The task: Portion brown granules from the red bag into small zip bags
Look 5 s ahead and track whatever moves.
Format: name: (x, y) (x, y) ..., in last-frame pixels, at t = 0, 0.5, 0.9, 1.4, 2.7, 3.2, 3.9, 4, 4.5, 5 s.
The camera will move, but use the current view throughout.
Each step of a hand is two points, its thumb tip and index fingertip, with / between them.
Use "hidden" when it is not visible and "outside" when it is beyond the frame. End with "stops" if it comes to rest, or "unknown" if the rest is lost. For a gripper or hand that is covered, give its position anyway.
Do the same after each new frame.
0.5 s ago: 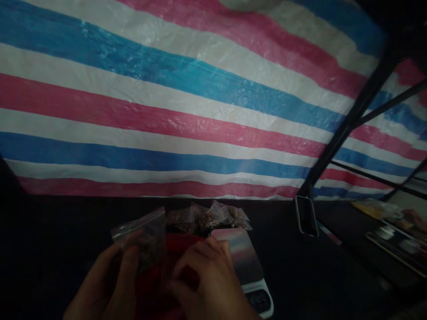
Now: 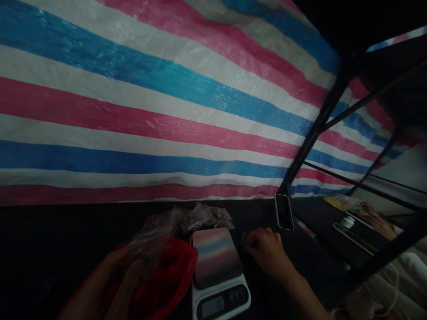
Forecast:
small zip bag of granules: hidden (167, 262) (155, 266) (124, 273) (117, 294) (127, 281) (239, 210) (247, 205) (245, 218) (244, 232)
red plastic bag: (162, 279) (162, 279) (159, 296) (164, 293) (153, 297) (155, 297) (157, 289) (154, 291) (154, 286) (152, 286)
right hand: (250, 245)/(247, 243) (176, 287)/(176, 262) (182, 267)/(177, 251) (169, 259)/(166, 223) (160, 256)/(150, 265) (162, 258)/(149, 270) unknown

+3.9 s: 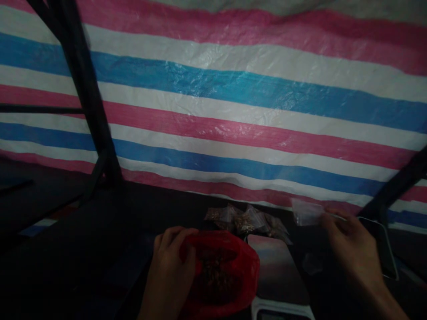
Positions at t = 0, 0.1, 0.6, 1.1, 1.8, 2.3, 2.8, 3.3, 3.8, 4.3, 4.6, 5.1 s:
small zip bag of granules: (313, 226) (324, 222) (322, 237) (319, 253) stops
small zip bag of granules: (274, 223) (274, 223) (274, 223) (274, 223) (282, 208) (227, 237) (228, 250) (223, 239) (223, 244) (217, 249) (218, 252) (310, 213)
red plastic bag: (219, 272) (217, 273) (218, 269) (220, 269) (221, 272) (216, 280) (216, 280) (216, 280) (216, 280) (216, 280) (216, 280) (220, 268)
left hand: (186, 243)/(195, 233) (186, 241)/(194, 232) (188, 238)/(195, 233) (191, 243)/(200, 238) (195, 249)/(206, 246) (233, 249)/(227, 258) (224, 248)/(222, 266) (217, 238)/(220, 244) (203, 238)/(215, 237) (209, 238)/(221, 242) (213, 243)/(218, 258) (196, 233)/(202, 236)

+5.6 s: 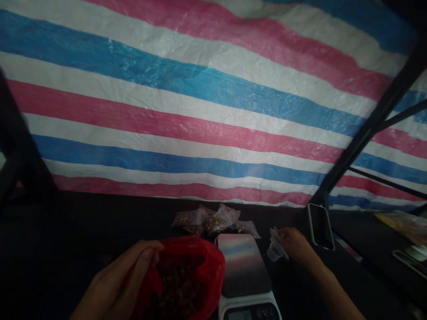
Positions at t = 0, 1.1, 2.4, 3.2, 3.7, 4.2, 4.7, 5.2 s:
small zip bag of granules: (248, 229) (186, 247) (184, 263) (188, 250) (186, 258) (182, 263) (180, 259) (186, 256)
red plastic bag: (183, 279) (178, 290) stops
left hand: (151, 249)/(161, 250) (184, 259)/(189, 263) (178, 271)/(176, 289) (174, 264)/(188, 256) (171, 269)/(183, 247) (167, 276)/(182, 257) (169, 272)/(185, 259) (164, 272)/(176, 268)
right hand: (283, 233)/(277, 232) (198, 253)/(209, 236) (191, 269)/(196, 264) (199, 244)/(199, 232) (198, 255)/(186, 245) (198, 266)/(179, 254) (187, 272)/(187, 240) (194, 268)/(189, 242)

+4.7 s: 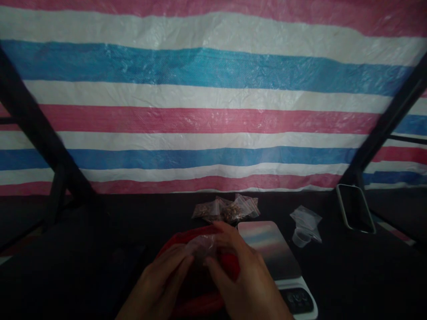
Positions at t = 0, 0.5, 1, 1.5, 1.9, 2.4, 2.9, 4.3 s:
small zip bag of granules: (202, 246) (208, 244) (210, 248) (221, 221) (304, 216) (304, 220) stops
small zip bag of granules: (245, 207) (245, 207) (245, 207) (245, 207) (245, 207) (243, 204) (203, 237) (192, 260)
red plastic bag: (200, 276) (200, 276) (200, 276) (205, 269) (204, 264) (196, 270) (184, 280) (184, 280)
left hand: (193, 258)/(207, 247) (189, 259)/(200, 256) (187, 255)/(206, 253) (188, 244)/(189, 232) (174, 245)/(177, 234) unknown
right hand: (211, 258)/(206, 229) (217, 255)/(209, 231) (219, 261)/(206, 225) (238, 224)/(243, 204) (318, 220)/(308, 214) (250, 203)/(248, 206) (213, 251)/(215, 258) (215, 241)/(216, 224)

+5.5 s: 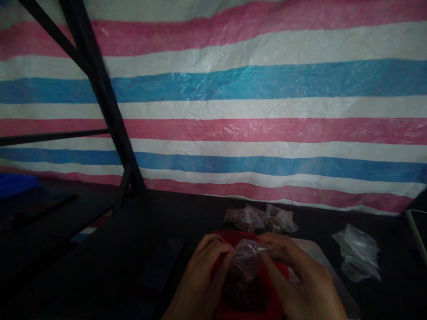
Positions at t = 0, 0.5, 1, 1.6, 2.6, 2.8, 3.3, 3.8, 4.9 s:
small zip bag of granules: (248, 258) (314, 247) (354, 241) (367, 243) stops
small zip bag of granules: (274, 222) (274, 222) (274, 222) (282, 220) (238, 248) (246, 256) (248, 253) (251, 248) (248, 252)
red plastic bag: (244, 280) (243, 273) (248, 272) (251, 267) (247, 274) (247, 274) (247, 274) (247, 274) (244, 278)
left hand: (229, 251)/(238, 259) (215, 240)/(217, 229) (214, 236)/(211, 229) (225, 249)/(231, 247) (234, 251)/(235, 267) (236, 254)/(238, 269) (234, 248)/(244, 246) (214, 259)/(233, 246) (202, 245)/(213, 252)

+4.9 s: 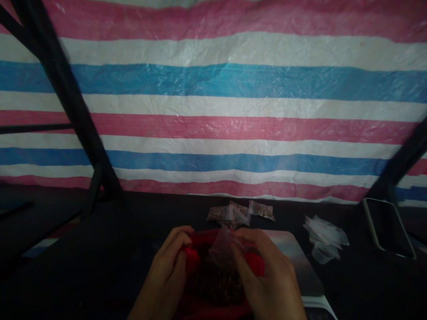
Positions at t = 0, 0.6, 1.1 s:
left hand: (181, 247)/(192, 253) (207, 256)/(216, 248) (207, 254)/(214, 256)
right hand: (237, 245)/(229, 240) (232, 249)/(226, 230) (237, 241)/(239, 215)

